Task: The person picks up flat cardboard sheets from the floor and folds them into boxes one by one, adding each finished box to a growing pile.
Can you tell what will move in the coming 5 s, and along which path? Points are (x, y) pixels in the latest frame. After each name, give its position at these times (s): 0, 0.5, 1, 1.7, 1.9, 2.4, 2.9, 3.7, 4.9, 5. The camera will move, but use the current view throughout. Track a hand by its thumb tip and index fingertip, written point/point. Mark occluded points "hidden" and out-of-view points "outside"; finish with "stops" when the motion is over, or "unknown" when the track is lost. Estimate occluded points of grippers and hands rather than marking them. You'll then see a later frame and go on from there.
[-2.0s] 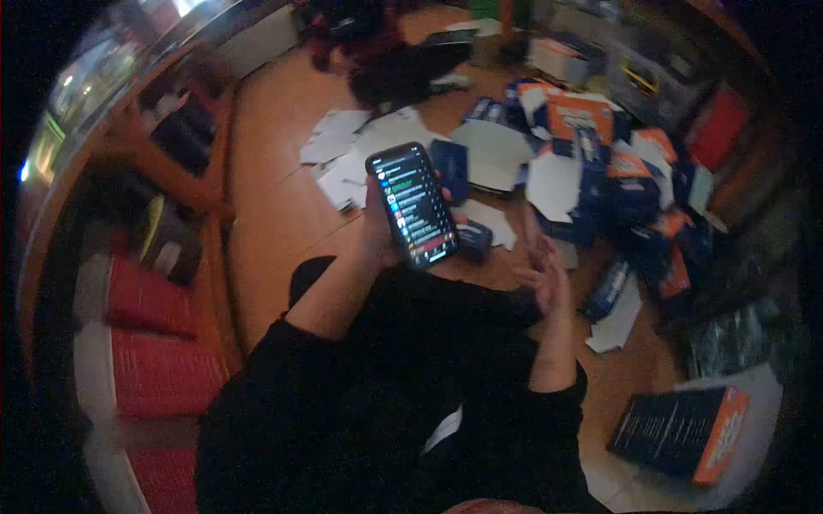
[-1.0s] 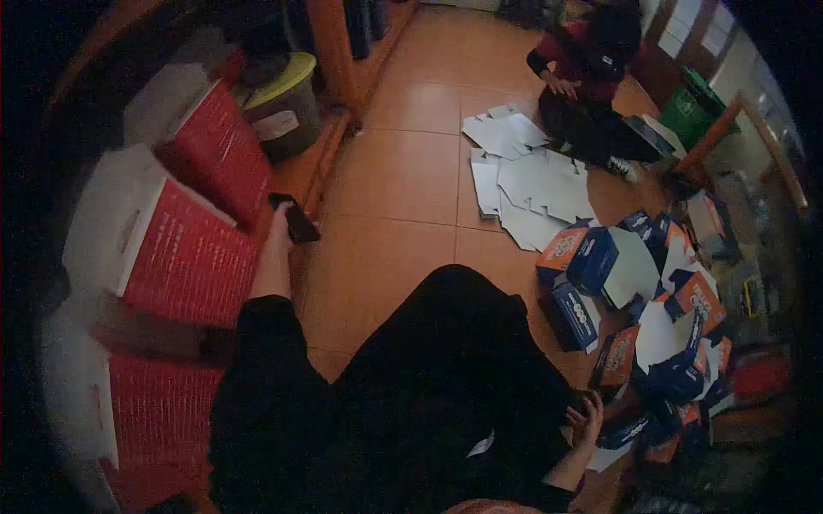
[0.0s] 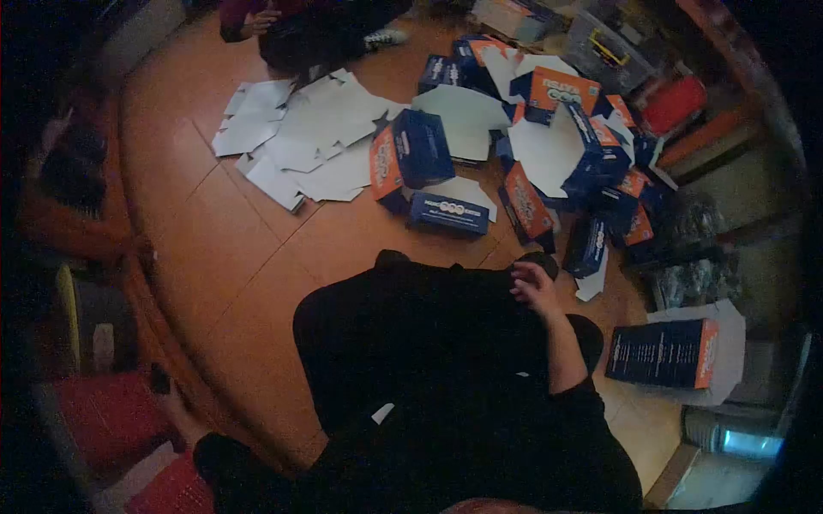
black smartphone: (159, 380) (165, 389) (170, 397) stops
navy and orange cardboard box blank: (324, 121) (324, 121) (324, 121) (342, 109) (344, 117) (365, 159) (366, 147) (631, 404) (564, 382) (564, 390)
left hand: (156, 372)/(158, 372) (175, 345)/(162, 341) (328, 189)/(329, 175) (321, 171)/(321, 171) (323, 189)/(322, 186) (342, 234)/(338, 232) (279, 161)/(270, 159) (583, 376)/(601, 328) (583, 359)/(590, 353) (581, 364)/(589, 358)
right hand: (517, 281)/(518, 264) (518, 290)/(517, 270) (555, 389)/(590, 353) (573, 380)/(586, 362) (558, 382)/(586, 356) (544, 394)/(585, 360) (544, 395)/(587, 359) (683, 388)/(702, 355) (605, 382)/(616, 356) (596, 390)/(603, 354)

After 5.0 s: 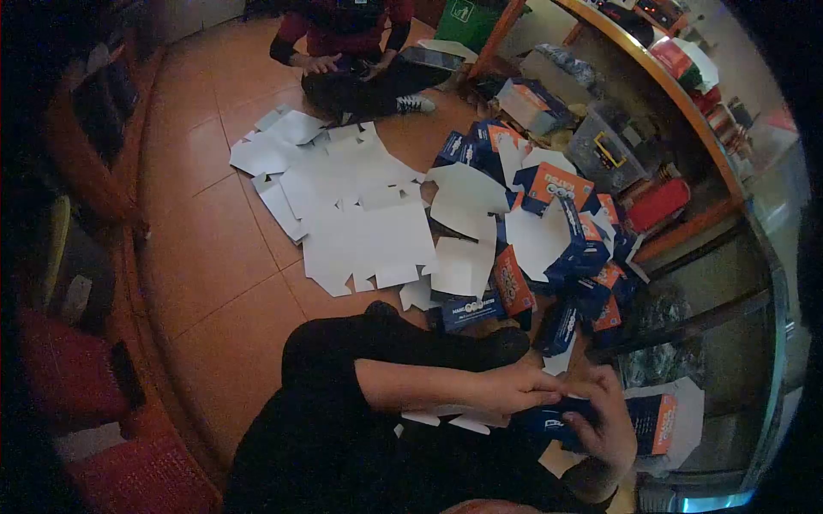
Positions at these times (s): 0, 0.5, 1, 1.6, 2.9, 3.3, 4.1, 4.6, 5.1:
navy and orange cardboard box blank: (547, 414) (550, 333) (528, 339) (528, 315) (557, 379) (566, 377) (525, 333) (567, 310) (570, 327)
left hand: (557, 398)/(561, 398) (552, 353)/(564, 319) (547, 369)/(555, 335) (504, 237)/(505, 214) (552, 394)/(551, 385) (552, 378)/(553, 377) (540, 344)/(549, 316) (560, 376)/(579, 357) (398, 272)/(399, 258)
right hand: (569, 420)/(577, 389) (542, 405)/(565, 365) (564, 382)/(565, 352) (545, 402)/(571, 372) (583, 407)/(589, 376) (576, 390)/(595, 380) (566, 397)/(570, 352) (598, 341)/(627, 314) (599, 354)/(637, 337)

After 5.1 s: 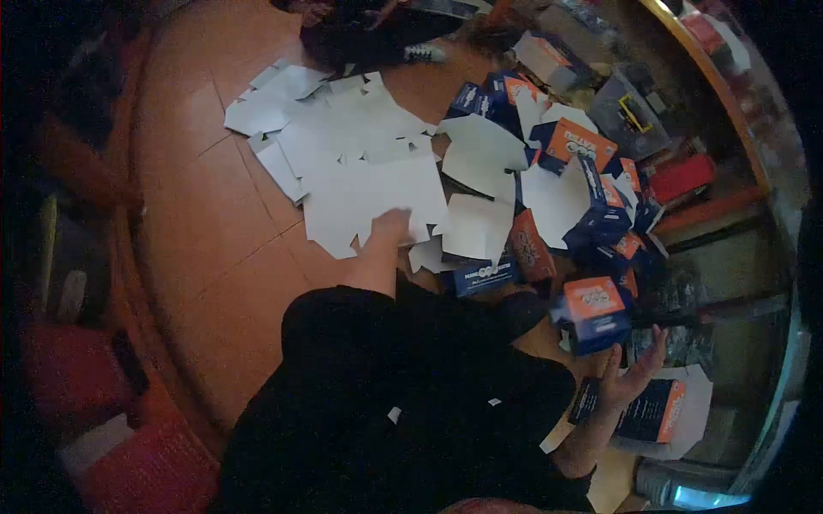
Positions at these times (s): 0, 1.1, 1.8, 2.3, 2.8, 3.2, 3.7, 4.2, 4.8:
navy and orange cardboard box blank: (594, 312) (590, 331) stops
navy and orange cardboard box blank: (373, 195) (380, 180) (568, 405) (570, 405) (562, 325) (546, 322) (543, 301) (564, 374) (565, 358)
left hand: (405, 231)/(406, 216) (429, 161)/(426, 148) (578, 388)/(583, 385) (583, 380)/(591, 373) (578, 369)/(592, 334) (562, 387)/(585, 351) (581, 259)/(579, 226) (580, 382)/(597, 356) (546, 360)/(548, 345)
right hand: (620, 343)/(662, 331) (624, 364)/(664, 343) (595, 430)/(626, 413) (600, 420)/(638, 376) (568, 406)/(616, 342) (554, 389)/(609, 338) (567, 416)/(620, 379) (589, 361)/(593, 361) (616, 393)/(629, 362)

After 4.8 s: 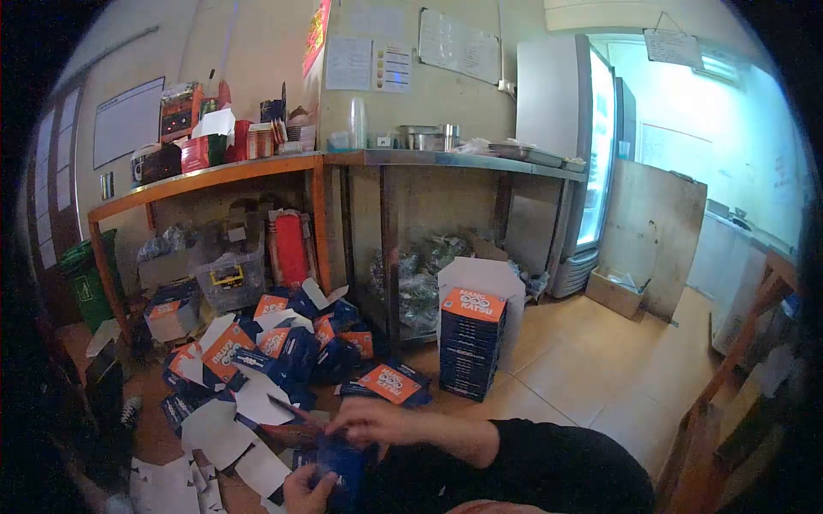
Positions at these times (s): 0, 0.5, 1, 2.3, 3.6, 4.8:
navy and orange cardboard box blank: (337, 463) (352, 474) (359, 459) (307, 387) (353, 421) (353, 421)
navy and orange cardboard box blank: (165, 488) (165, 488) (165, 488) (165, 488) (169, 496) (326, 475)
left hand: (332, 479)/(326, 472) (339, 476)/(341, 475) (336, 461)/(343, 455) (299, 475)/(300, 448) (194, 493)/(195, 490) (330, 465)/(336, 458)
right hand: (349, 442)/(328, 426) (359, 457)/(336, 439) (346, 458)/(332, 443) (307, 398)/(305, 352) (421, 466)/(395, 429) (348, 472)/(329, 458)

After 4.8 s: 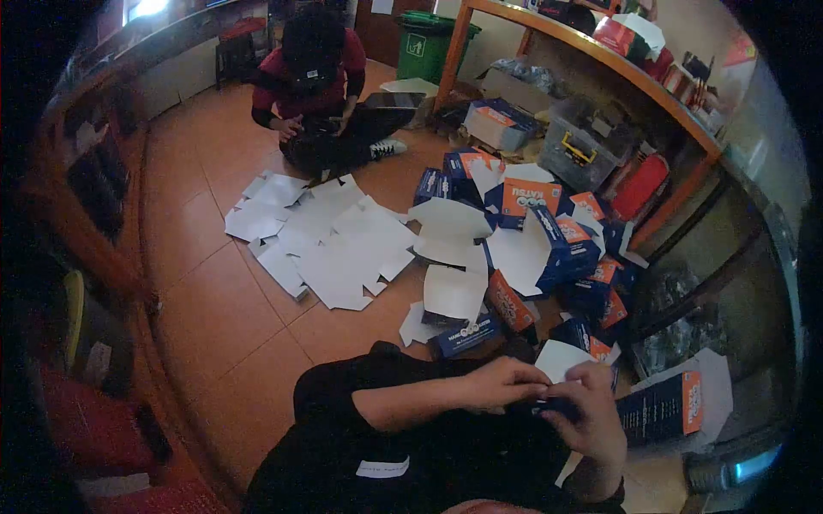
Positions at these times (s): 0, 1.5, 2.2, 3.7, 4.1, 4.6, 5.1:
navy and orange cardboard box blank: (547, 401) (504, 343) (513, 319) (559, 388) (529, 400) (514, 325) (495, 337)
left hand: (543, 387)/(547, 385) (524, 377)/(528, 352) (517, 348)/(530, 337) (539, 382)/(546, 380) (537, 389)/(551, 384) (523, 339)/(519, 311) (530, 359)/(531, 320)
right hand: (551, 411)/(563, 391) (535, 358)/(572, 323) (565, 380)/(586, 346) (562, 394)/(578, 382) (546, 408)/(550, 377) (522, 406)/(531, 370) (531, 383)/(550, 346)

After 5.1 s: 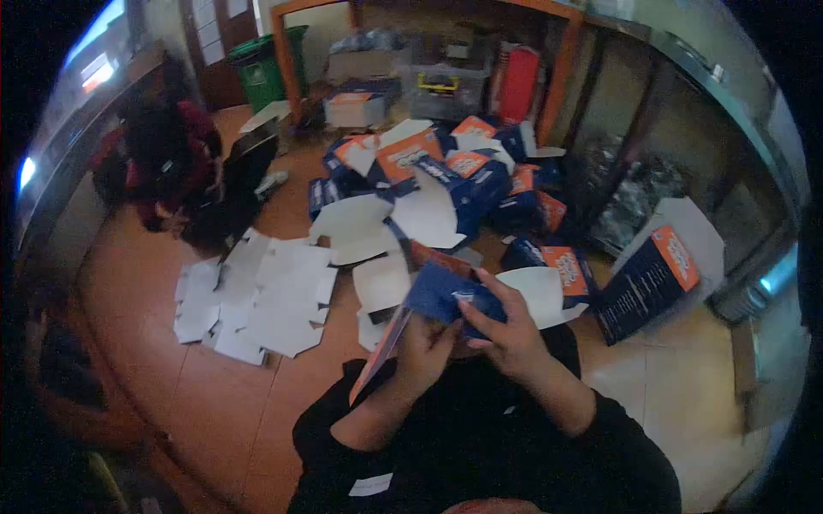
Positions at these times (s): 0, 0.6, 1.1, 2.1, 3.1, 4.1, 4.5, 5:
navy and orange cardboard box blank: (444, 302) (554, 238) (514, 262) (514, 262) (514, 262) (514, 262) hidden hidden
navy and orange cardboard box blank: (291, 296) (291, 296) (291, 296) (290, 298) (308, 299) (442, 284) (417, 279) (440, 286)
left hand: (456, 321)/(435, 284) (412, 337)/(421, 292) (343, 261)/(346, 249) (315, 290)/(312, 283) (332, 290)/(323, 292) (402, 342)/(398, 318) (323, 367)/(305, 349) (307, 369)/(296, 344)
right hand: (465, 346)/(459, 304) (508, 279)/(531, 227) (506, 334)/(461, 297) (468, 427)/(467, 434) (518, 457)/(490, 459) (503, 334)/(510, 291) (526, 314)/(562, 268) (564, 294)/(591, 276)

